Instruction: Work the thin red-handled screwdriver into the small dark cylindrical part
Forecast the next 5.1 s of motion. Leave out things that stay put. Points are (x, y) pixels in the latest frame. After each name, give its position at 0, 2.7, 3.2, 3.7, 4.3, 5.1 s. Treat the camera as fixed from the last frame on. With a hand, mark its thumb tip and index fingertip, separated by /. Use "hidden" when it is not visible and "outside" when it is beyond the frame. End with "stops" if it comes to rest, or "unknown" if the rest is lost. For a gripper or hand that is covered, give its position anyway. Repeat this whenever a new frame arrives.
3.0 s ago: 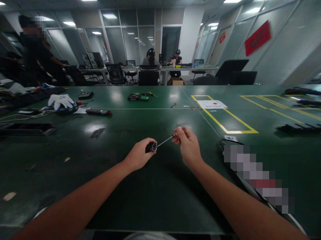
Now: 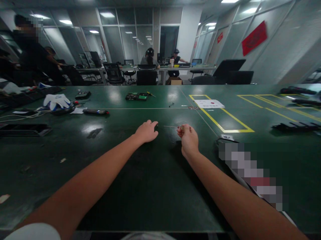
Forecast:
thin red-handled screwdriver: (176, 127) (171, 131) (171, 131) (170, 131) (168, 130) (161, 137)
small dark cylindrical part: (155, 127) hidden hidden hidden (96, 134) (145, 144)
right hand: (186, 123)/(182, 126) (179, 125)/(176, 128) (179, 125)/(176, 128) (178, 125)/(175, 128) (172, 126)/(170, 128) (167, 131)/(165, 133)

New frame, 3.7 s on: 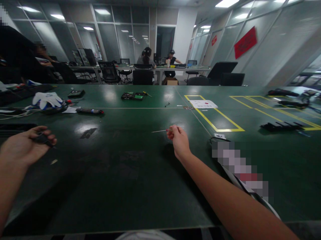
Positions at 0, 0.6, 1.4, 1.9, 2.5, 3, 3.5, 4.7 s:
thin red-handled screwdriver: (165, 131) (163, 130) (156, 136) (157, 136) (155, 138) (158, 136) (159, 136) (162, 135)
small dark cylindrical part: hidden (89, 134) (140, 143) (139, 141) (139, 142) (141, 140) (141, 143) (148, 149)
right hand: (173, 125)/(169, 128) (167, 126)/(165, 128) (162, 130)/(160, 132) (162, 130)/(161, 133) (162, 131)/(157, 136) (165, 129)/(162, 133) (167, 127)/(164, 132) (169, 127)/(165, 132)

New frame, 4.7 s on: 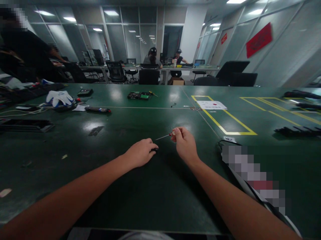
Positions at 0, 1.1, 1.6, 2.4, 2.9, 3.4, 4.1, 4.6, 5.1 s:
small dark cylindrical part: (154, 149) hidden (35, 146) (35, 145) (36, 145) (41, 144) (48, 142) (117, 127) (146, 142)

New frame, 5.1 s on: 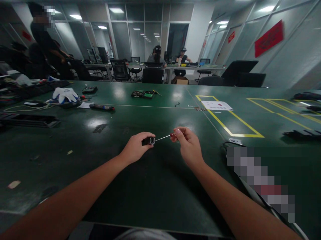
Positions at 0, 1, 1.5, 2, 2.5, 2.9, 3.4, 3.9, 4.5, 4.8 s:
left hand: (152, 145)/(156, 137) (153, 144)/(157, 133) (156, 143)/(160, 132) (156, 144)/(160, 134) (154, 142)/(156, 132) (153, 143)/(157, 132) (155, 144)/(160, 133) (156, 146)/(157, 138) (154, 142)/(155, 133) (154, 143)/(156, 134)

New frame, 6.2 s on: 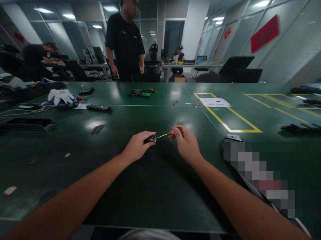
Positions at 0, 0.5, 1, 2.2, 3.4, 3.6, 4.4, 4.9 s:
thin red-handled screwdriver: (168, 134) (168, 132) (168, 134) (175, 129) (174, 131) stops
small dark cylindrical part: (151, 138) (150, 136) (150, 138) (158, 139) (121, 133) (90, 126) (44, 136) (38, 139)
left hand: (154, 143)/(157, 133) (153, 141)/(154, 132) (153, 142)/(154, 133) (155, 142)/(159, 138) (126, 125)/(127, 129) (93, 119)/(94, 120) (48, 135)/(48, 129) (42, 138)/(42, 132)
right hand: (174, 127)/(171, 130) (173, 127)/(170, 129) (173, 128)/(170, 130) (184, 124)/(180, 127) (182, 124)/(179, 128) stops

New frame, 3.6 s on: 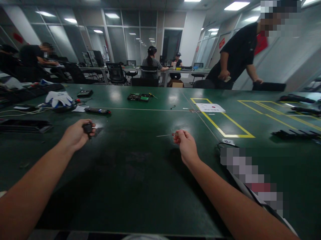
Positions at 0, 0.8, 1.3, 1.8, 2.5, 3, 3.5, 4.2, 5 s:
small dark cylindrical part: (88, 129) (40, 139) (33, 142) (29, 142) (28, 143) (29, 143) (28, 143) (65, 135) (150, 143)
left hand: (92, 122)/(92, 123) (44, 138)/(45, 131) (38, 141)/(39, 134) (33, 140)/(34, 133) (33, 139)/(34, 133) (33, 140)/(35, 134) (33, 142)/(34, 134) (71, 132)/(73, 129) (153, 148)/(156, 139)

